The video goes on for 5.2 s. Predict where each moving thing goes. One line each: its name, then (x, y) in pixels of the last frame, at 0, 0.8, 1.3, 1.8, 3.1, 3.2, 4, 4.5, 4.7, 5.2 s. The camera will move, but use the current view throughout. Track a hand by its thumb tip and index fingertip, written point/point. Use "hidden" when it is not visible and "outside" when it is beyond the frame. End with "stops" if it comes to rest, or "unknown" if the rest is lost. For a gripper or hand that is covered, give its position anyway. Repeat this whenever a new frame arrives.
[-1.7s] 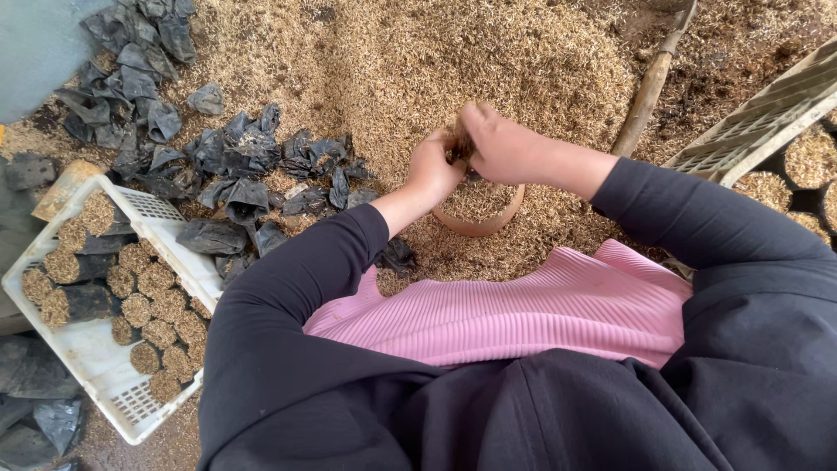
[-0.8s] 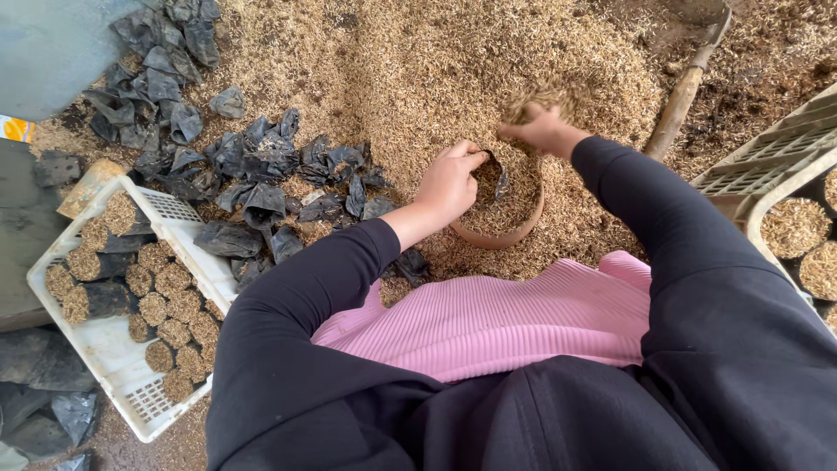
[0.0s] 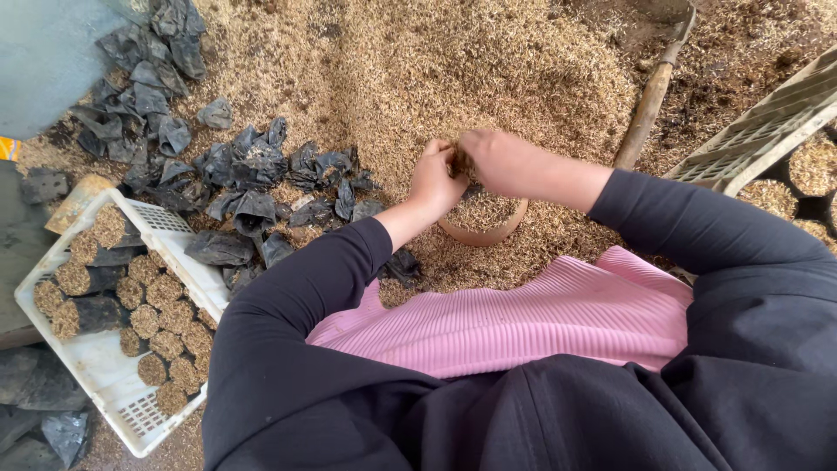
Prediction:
black seedling bag filled with husk mix: (460, 162) (474, 178) (476, 171) (460, 172) (460, 177) (467, 178) (466, 180) (481, 183) (476, 184) (459, 191)
left hand: (462, 175)/(464, 163) (457, 176)/(464, 163) (461, 177)/(464, 148) (458, 181)/(455, 154) (458, 187)/(458, 160) (462, 181)/(456, 151) (459, 206)/(465, 202) (472, 200)/(461, 193) (457, 166)/(444, 156) (450, 178)/(448, 184)
right hand: (483, 164)/(472, 154) (484, 96)/(514, 70) (470, 123)/(478, 99) (469, 170)/(458, 164) (472, 178)/(465, 173) (478, 164)/(473, 161) (477, 180)/(463, 181) (500, 195)/(487, 170) (505, 168)/(498, 153) (483, 204)/(472, 196)

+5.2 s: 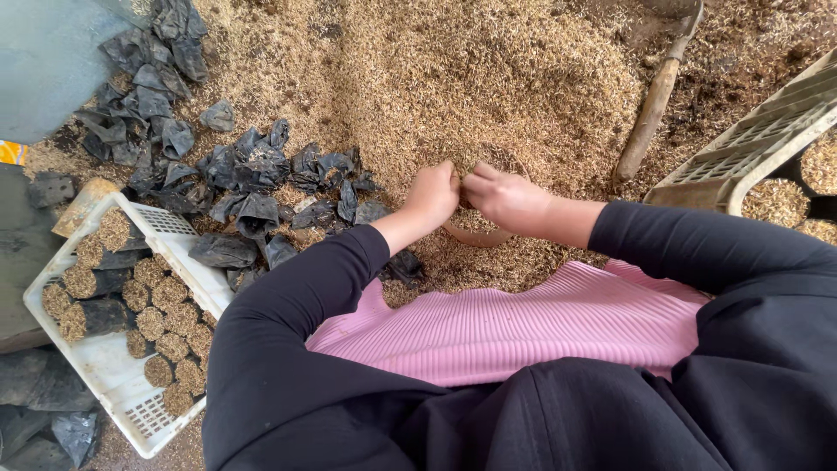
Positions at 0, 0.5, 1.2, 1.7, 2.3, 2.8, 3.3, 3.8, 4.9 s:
black seedling bag filled with husk mix: (462, 191) (466, 191) (484, 184) (479, 188) (466, 193) (476, 185) (468, 182) (475, 186) (481, 194)
left hand: (453, 178)/(451, 184) (458, 173)/(455, 184) (470, 203)/(476, 193) (460, 181)/(455, 182) (458, 181)/(459, 196) (457, 182)/(447, 184) (452, 181)/(452, 173) (459, 175)/(450, 170) (466, 181)/(459, 192)
right hand: (486, 204)/(475, 196) (491, 207)/(472, 197) (523, 158)/(523, 148) (487, 167)/(470, 149) (495, 201)/(470, 186) (490, 174)/(478, 161) (483, 187)/(469, 177) (490, 170)/(481, 165) (487, 179)/(476, 177)

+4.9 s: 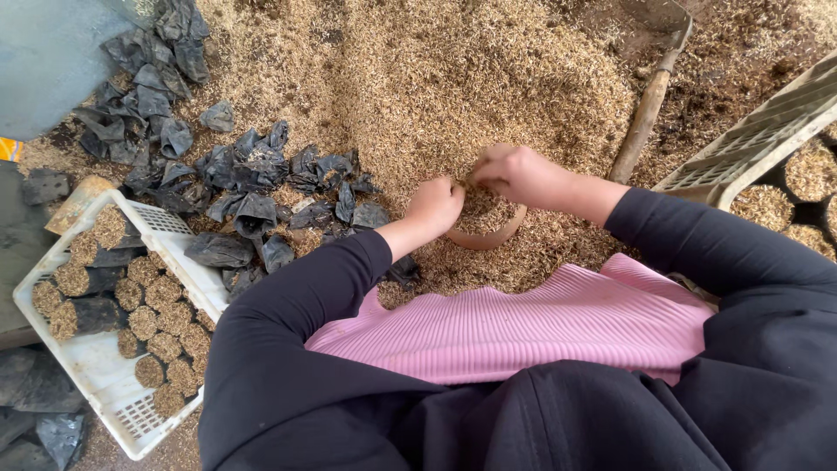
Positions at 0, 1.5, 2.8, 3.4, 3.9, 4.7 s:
left hand: (462, 185)/(455, 196) (458, 186)/(455, 186) (447, 213)/(459, 202) (457, 218)/(462, 213) (455, 221)/(453, 221) (454, 219)/(454, 218)
right hand: (483, 182)/(473, 181) (491, 212)/(475, 201) (458, 159)/(451, 157) (486, 181)/(471, 173) (487, 223)/(472, 210) (484, 217)/(467, 204)

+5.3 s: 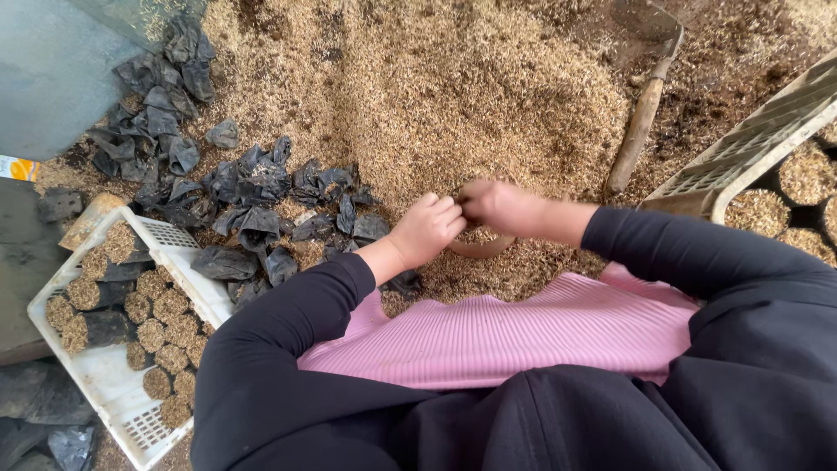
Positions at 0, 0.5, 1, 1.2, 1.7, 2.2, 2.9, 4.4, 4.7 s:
black seedling bag filled with husk mix: (471, 216) (476, 218) (475, 214) (471, 223) (481, 182) outside outside hidden hidden
crumpled grey-black plastic bag: hidden hidden hidden hidden hidden hidden hidden (362, 226) (314, 187)
left hand: (454, 230)/(455, 228) (471, 196)/(459, 185) (459, 199)/(439, 193) (458, 206)/(448, 223) (444, 168)/(456, 203) (444, 177)/(447, 167) (420, 195)/(423, 192) (350, 230)/(360, 218) (331, 209)/(306, 202)
right hand: (478, 218)/(471, 214) (476, 199)/(471, 184) (472, 192)/(478, 180) (464, 202)/(466, 194) (481, 161)/(480, 167) outside outside (446, 228)/(431, 218) (426, 222)/(419, 220)

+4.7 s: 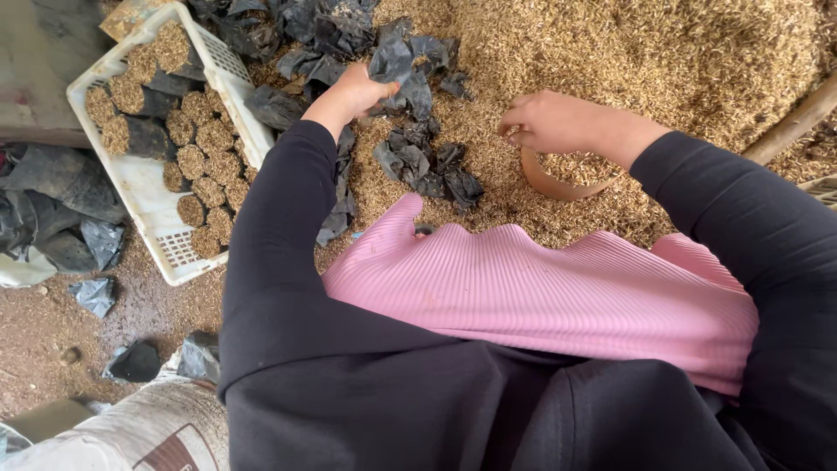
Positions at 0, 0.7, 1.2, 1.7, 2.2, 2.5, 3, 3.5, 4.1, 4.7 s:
crumpled grey-black plastic bag: (394, 55) (391, 92) (429, 47) (391, 32) hidden hidden hidden hidden hidden hidden
crumpled black plastic bag: (416, 94) (427, 140) (454, 112) (461, 133) (481, 163) (465, 157) (438, 89) (438, 101) stops
open black plastic seedling bag: (327, 82) (327, 82) (327, 82) (327, 82) (327, 82) (327, 82) (327, 82) (327, 82) (387, 53) (502, 84)
left hand: (405, 89)/(378, 70) (402, 106)/(407, 107) (441, 65)/(442, 56) (415, 54)/(399, 18) (461, 191)/(468, 175) (452, 169)/(472, 148) (429, 114)/(442, 93) (299, 53)/(313, 30) (386, 28)/(377, 43) (472, 57)/(488, 51)
right hand: (508, 142)/(499, 136) (441, 143)/(439, 135) (476, 116)/(474, 78) (638, 154)/(630, 136) (617, 201)/(608, 185) (613, 201)/(603, 187) (629, 201)/(625, 189) (621, 211)/(616, 196) (581, 176)/(575, 167) (558, 74)/(553, 70)

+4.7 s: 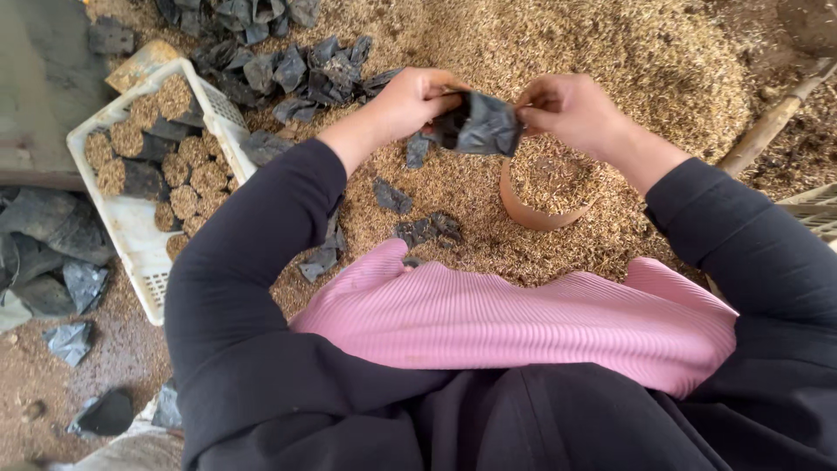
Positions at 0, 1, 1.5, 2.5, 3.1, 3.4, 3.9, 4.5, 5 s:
open black plastic seedling bag: (477, 124) (483, 229) stops
small crumpled black plastic bag: (391, 196) (426, 192) (458, 176) (458, 176) (458, 176) hidden hidden hidden hidden
flattened grey-black plastic bag: hidden hidden hidden (305, 112) (366, 104) (467, 171) (479, 195) stops
left hand: (451, 104)/(465, 98) (428, 198)/(423, 196) (326, 88)/(340, 58) (357, 173)/(363, 157) (350, 108)/(358, 109) (414, 137)/(415, 158) (352, 79)/(356, 73) (366, 68)/(347, 38) (346, 65)/(339, 67)
right hand: (528, 116)/(522, 114) (443, 180)/(442, 174) (430, 150)/(425, 149) (486, 208)/(454, 196) (463, 159)/(456, 147) (460, 175)/(459, 166) (488, 195)/(479, 178) (477, 200)/(468, 189) (486, 205)/(478, 196)

